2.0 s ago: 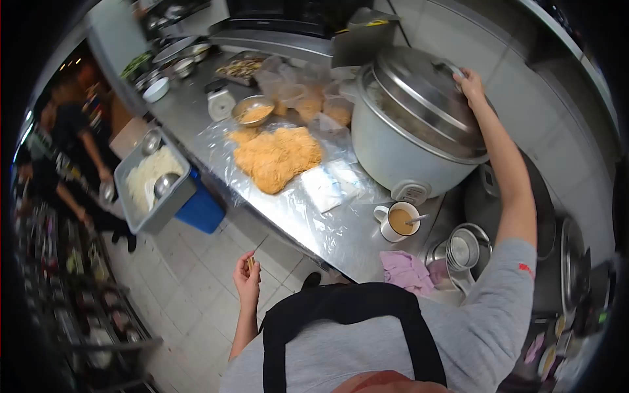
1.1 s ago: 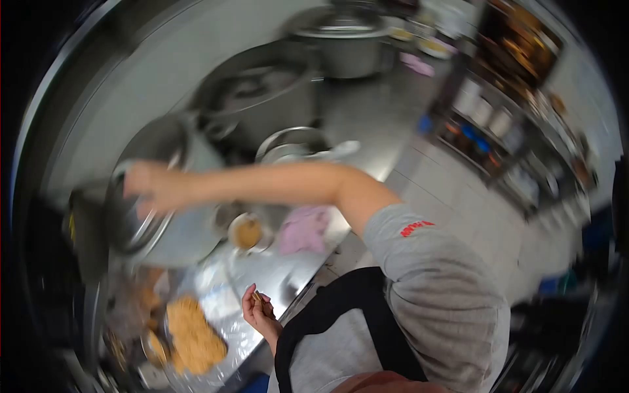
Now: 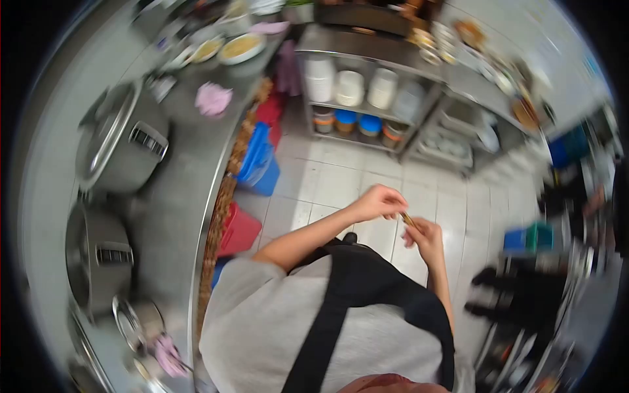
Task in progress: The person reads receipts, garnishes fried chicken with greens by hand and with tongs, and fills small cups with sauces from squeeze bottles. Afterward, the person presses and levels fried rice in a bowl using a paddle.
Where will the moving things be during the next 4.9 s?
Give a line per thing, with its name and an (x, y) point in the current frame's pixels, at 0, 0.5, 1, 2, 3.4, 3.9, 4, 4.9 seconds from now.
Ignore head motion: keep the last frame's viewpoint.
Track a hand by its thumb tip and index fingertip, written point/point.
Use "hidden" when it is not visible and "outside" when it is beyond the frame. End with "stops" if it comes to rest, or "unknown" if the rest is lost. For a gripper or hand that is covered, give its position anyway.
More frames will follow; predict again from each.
small wooden clothespin: (408, 220) (299, 219) (232, 217) hidden hidden hidden hidden hidden
left hand: (401, 209)/(404, 208) (315, 161)/(316, 161) (236, 216)/(237, 215) (278, 212)/(274, 215) (192, 142)/(181, 144) (140, 300)/(136, 306) (135, 314)/(131, 318) (136, 330)/(138, 333)
right hand: (407, 227)/(403, 223) (378, 139)/(373, 133) (371, 114)/(366, 112) (351, 126)/(350, 123) (260, 43)/(259, 43) (246, 64)/(256, 66) stops

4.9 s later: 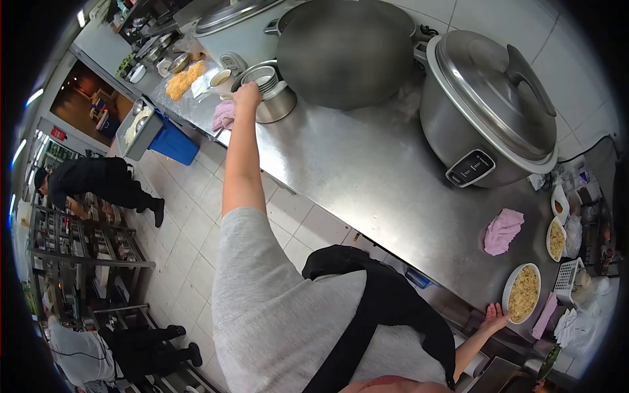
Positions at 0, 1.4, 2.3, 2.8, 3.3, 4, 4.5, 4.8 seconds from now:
white plastic rice paddle: (234, 95) (521, 351) (529, 293) (528, 298) (543, 300) (542, 307) (543, 308) (539, 286)
left hand: (255, 92)/(253, 92) (514, 285)/(510, 266) (515, 287)/(524, 269) (514, 290)/(519, 265) (521, 267)/(520, 253) (538, 266)/(532, 268) (537, 233)/(545, 268) (516, 260)/(513, 260)
right hand: (512, 307)/(505, 305) (512, 361)/(513, 356) (525, 322)/(534, 303) (524, 328)/(531, 309) (535, 325)/(546, 311) (537, 319)/(537, 315) (537, 320)/(537, 315) (539, 309)/(545, 296)

